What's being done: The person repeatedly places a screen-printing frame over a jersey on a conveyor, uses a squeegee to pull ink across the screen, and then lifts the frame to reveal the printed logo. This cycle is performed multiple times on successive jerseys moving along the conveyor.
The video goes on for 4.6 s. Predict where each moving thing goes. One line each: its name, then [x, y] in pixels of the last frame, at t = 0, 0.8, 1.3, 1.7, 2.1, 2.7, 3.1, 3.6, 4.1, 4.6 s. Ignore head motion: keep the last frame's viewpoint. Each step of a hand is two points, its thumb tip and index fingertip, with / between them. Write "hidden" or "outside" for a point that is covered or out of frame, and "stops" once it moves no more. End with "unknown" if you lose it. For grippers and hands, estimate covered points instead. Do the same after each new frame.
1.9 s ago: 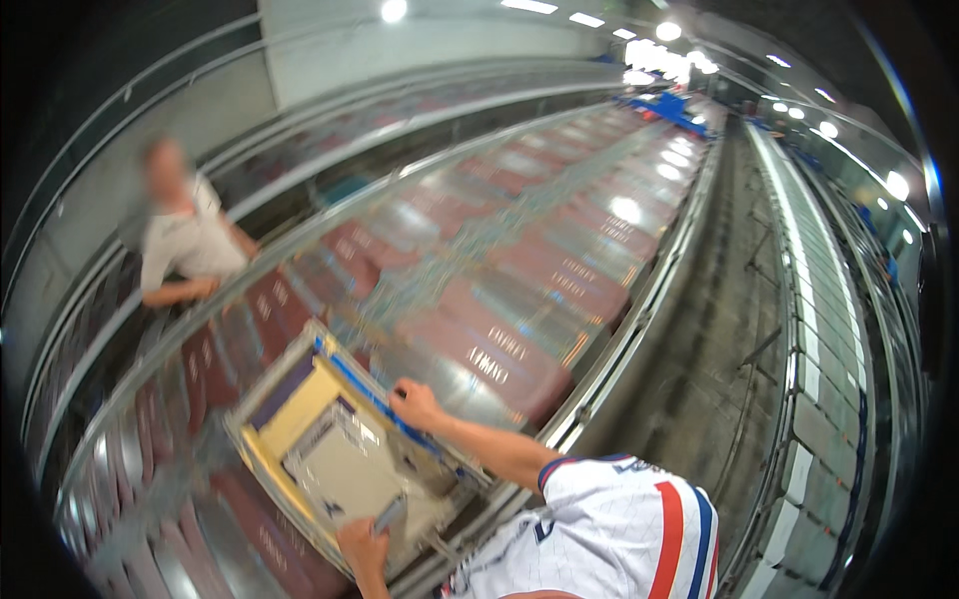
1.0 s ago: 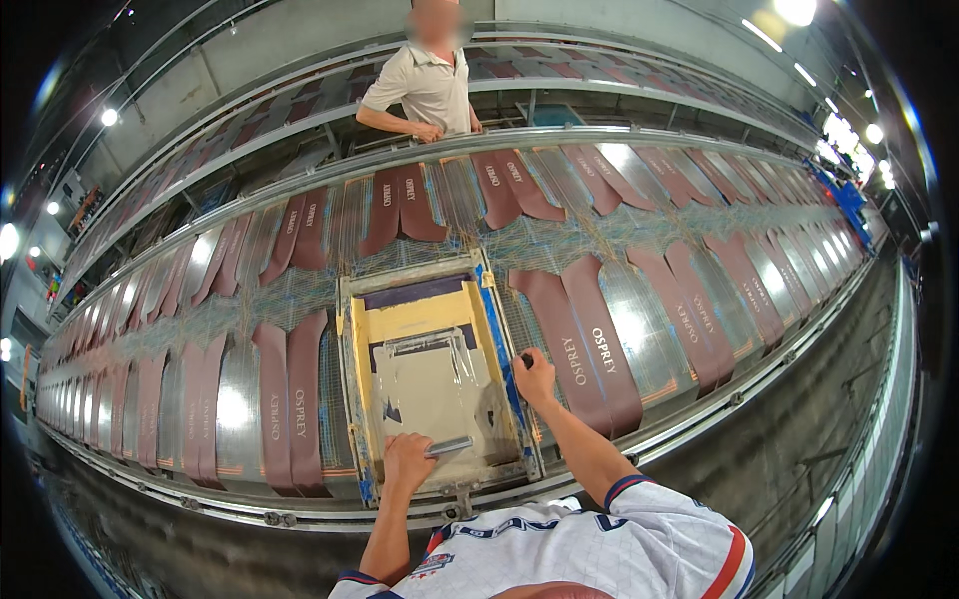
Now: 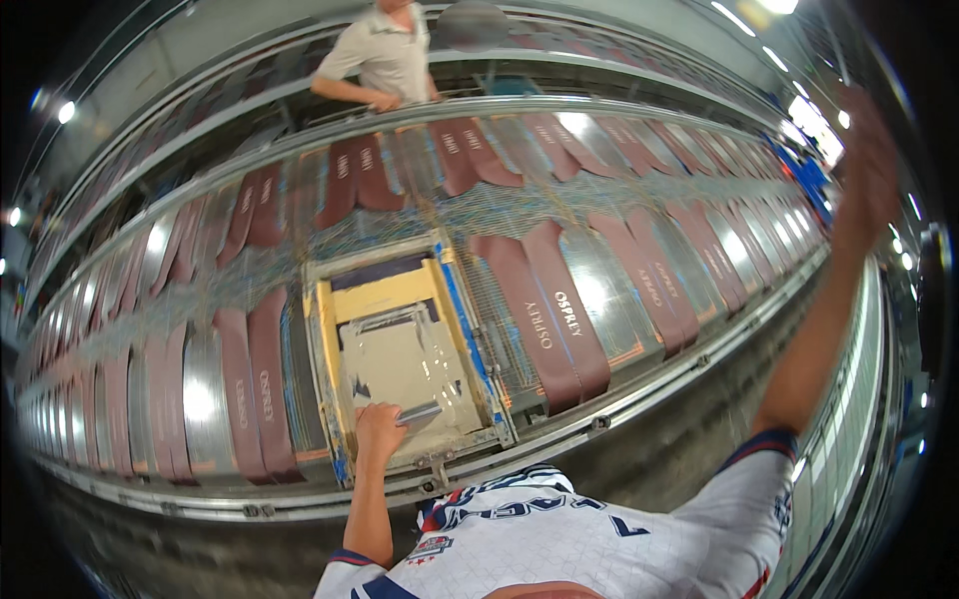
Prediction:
metal-handled squeegee: [409, 415] [392, 405] [382, 399] [392, 402] [400, 408] [380, 316] [410, 426] [383, 317] [412, 428] [388, 323]
left hand: [407, 425]/[397, 420] [368, 427]/[361, 416] [373, 406]/[371, 396] [384, 409]/[379, 401] [393, 414]/[383, 407] [374, 325]/[365, 320] [396, 433]/[392, 423] [378, 329]/[370, 323] [400, 433]/[395, 426] [380, 332]/[375, 328]
right hand: [837, 141]/[839, 120] [764, 254]/[769, 236] [772, 246]/[781, 219] [763, 274]/[790, 189] [474, 318]/[481, 309] [398, 320]/[401, 313] [426, 420]/[424, 412] [399, 325]/[405, 315] [431, 425]/[429, 418] [402, 329]/[407, 320]

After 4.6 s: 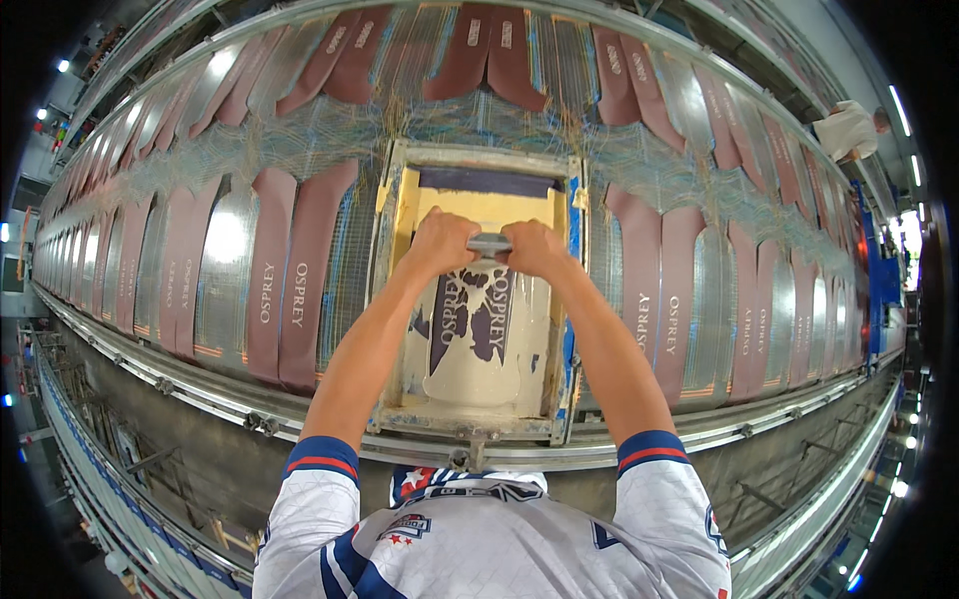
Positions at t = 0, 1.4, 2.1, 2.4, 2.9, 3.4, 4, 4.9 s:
screen-printing frame with yellow and blue tape: [479, 292] [436, 261] [293, 273] [284, 285] [303, 286] stops
metal-handled squeegee: [487, 244] [428, 359] [269, 356] [260, 395] [278, 278] [272, 315] [241, 377] [231, 388]
left hand: [474, 254]/[468, 246] [407, 376]/[413, 355] [259, 365]/[262, 352] [250, 397]/[254, 387] [269, 283]/[272, 273] [265, 316]/[267, 307] [236, 376]/[239, 369] [230, 387]/[227, 373]
right hand: [501, 258]/[510, 247] [554, 278]/[552, 280] [370, 274]/[378, 276] [381, 295]/[391, 286] [442, 478]/[441, 467] [479, 487]/[487, 480] [521, 463]/[522, 456] [516, 469]/[516, 467]

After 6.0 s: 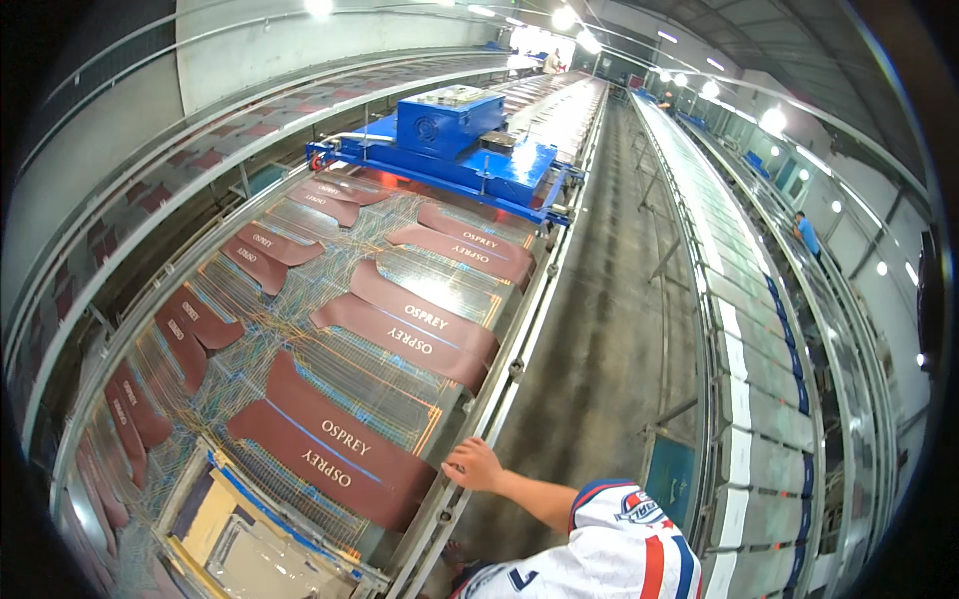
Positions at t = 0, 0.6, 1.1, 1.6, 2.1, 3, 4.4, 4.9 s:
metal-handled squeegee: hidden outside outside outside outside [214, 555] [206, 539] outside
left hand: outside outside outside outside outside [226, 569]/[216, 569] [212, 552]/[202, 553] outside
right hand: [444, 470]/[446, 466] [591, 175]/[593, 166] [457, 391]/[453, 377] [554, 344]/[554, 340] [545, 329]/[546, 322] [218, 550]/[215, 534] [219, 538]/[217, 526] outside

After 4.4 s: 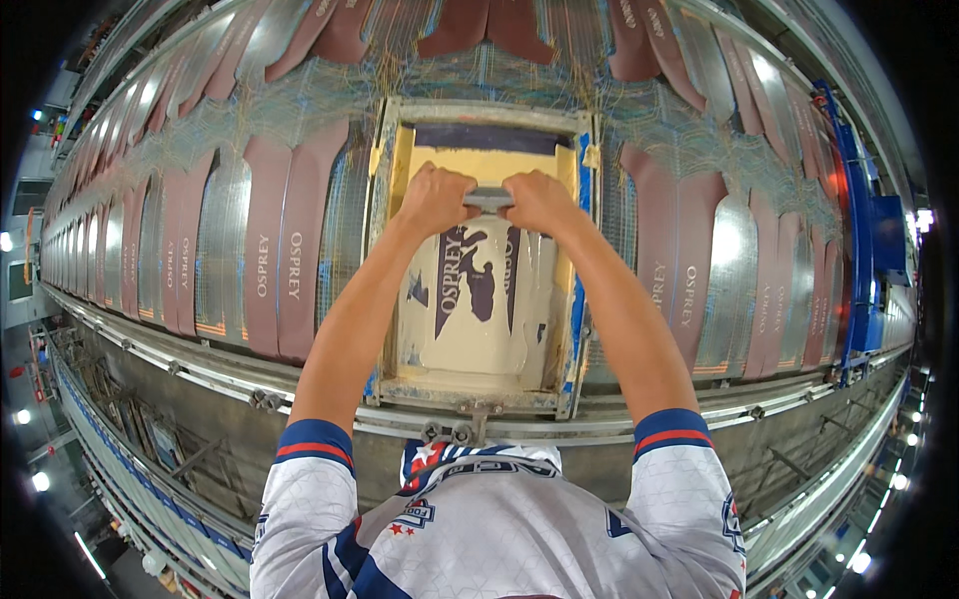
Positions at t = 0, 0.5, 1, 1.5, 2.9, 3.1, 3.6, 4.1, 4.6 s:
screen-printing frame with yellow and blue tape: [479, 255] [479, 255] [479, 255] [479, 255] [297, 248] stops
metal-handled squeegee: [485, 198] [481, 346] [490, 210] [489, 281] [276, 365] [278, 361] [278, 227] [290, 272] [293, 210]
left hand: [473, 212]/[461, 202] [461, 350]/[462, 340] [476, 225]/[467, 215] [472, 289]/[466, 283] [263, 362]/[265, 355] [265, 360]/[269, 354] [276, 235]/[275, 225] [280, 276]/[274, 269] [282, 228]/[275, 219]
right hand: [503, 213]/[514, 201] [503, 353]/[505, 340] [510, 229]/[518, 217] [512, 292]/[513, 281] [401, 228]/[412, 234] [399, 232]/[410, 239] [291, 228]/[307, 208] [311, 282]/[310, 271] [307, 228]/[312, 218]

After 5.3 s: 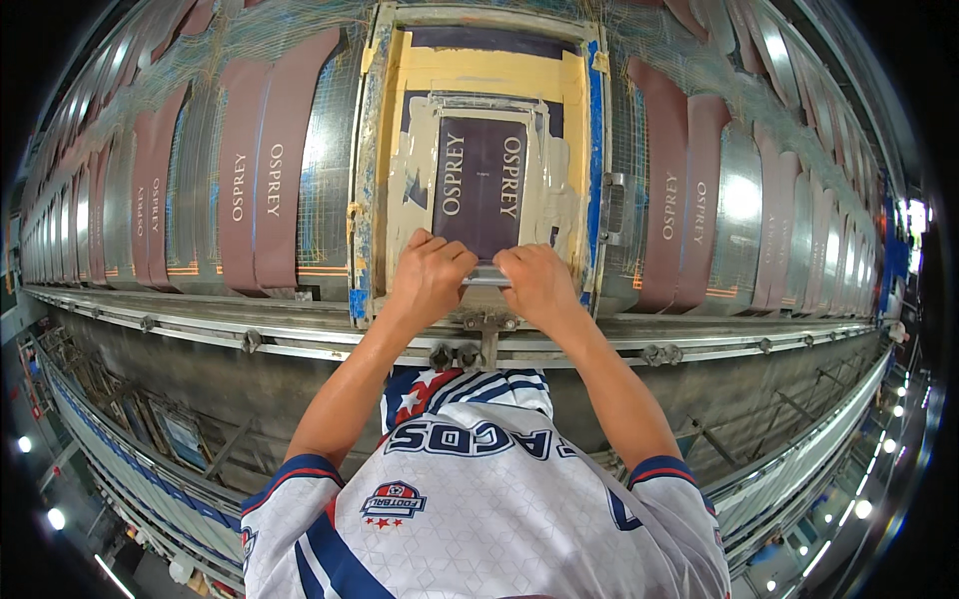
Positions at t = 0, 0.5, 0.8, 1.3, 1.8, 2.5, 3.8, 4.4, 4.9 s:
screen-printing frame with yellow and blue tape: [482, 165] [482, 165] [482, 165] [482, 165] [465, 161] [279, 171] [289, 163] stops
metal-handled squeegee: [484, 276] [491, 104] [492, 113] [484, 260] [456, 270] [264, 299] [240, 287] [226, 304] [225, 299]
left hand: [464, 274]/[465, 264] [474, 122]/[467, 107] [475, 132]/[471, 116] [465, 267]/[467, 252] [430, 279]/[439, 260] [253, 304]/[253, 294] [232, 295]/[234, 276] [220, 303]/[221, 284] [218, 297]/[220, 281]
right hand: [505, 279]/[506, 267] [511, 123]/[517, 113] [508, 134]/[514, 124] [555, 200]/[566, 183] [617, 150]/[618, 166] [399, 138]/[412, 148] [577, 339]/[583, 332] [569, 368]/[572, 361] [571, 369]/[571, 363]

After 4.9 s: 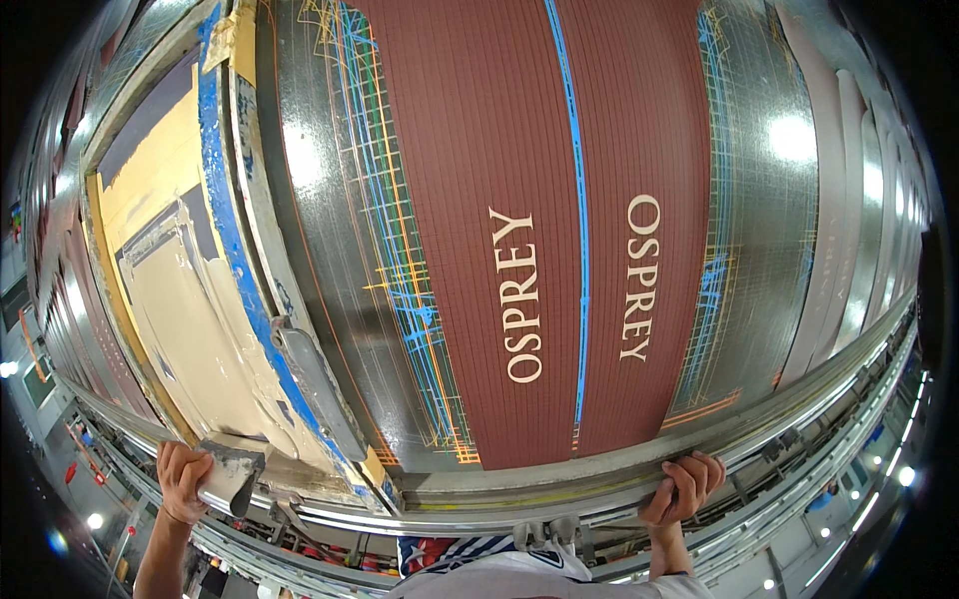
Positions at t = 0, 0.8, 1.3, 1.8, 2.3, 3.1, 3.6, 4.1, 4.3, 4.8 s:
metal-handled squeegee: [222, 476] [217, 472] [214, 467] [217, 458] [245, 437] [157, 224] [255, 427] [180, 223] [181, 233] [260, 433]
left hand: [215, 471]/[206, 463] [216, 470]/[201, 456] [218, 468]/[199, 456] [212, 464]/[202, 452] [243, 446]/[234, 439] [162, 249]/[152, 234] [248, 427]/[237, 427] [177, 251]/[166, 238] [181, 262]/[168, 249] [249, 430]/[237, 430]
right hand: [668, 482]/[669, 471] [671, 488]/[669, 473] [663, 483]/[662, 473] [662, 480]/[661, 472] [643, 443]/[644, 437] [184, 234]/[182, 216] [281, 431]/[270, 426] [204, 238]/[203, 217] [206, 250]/[203, 232] [282, 436]/[265, 434]

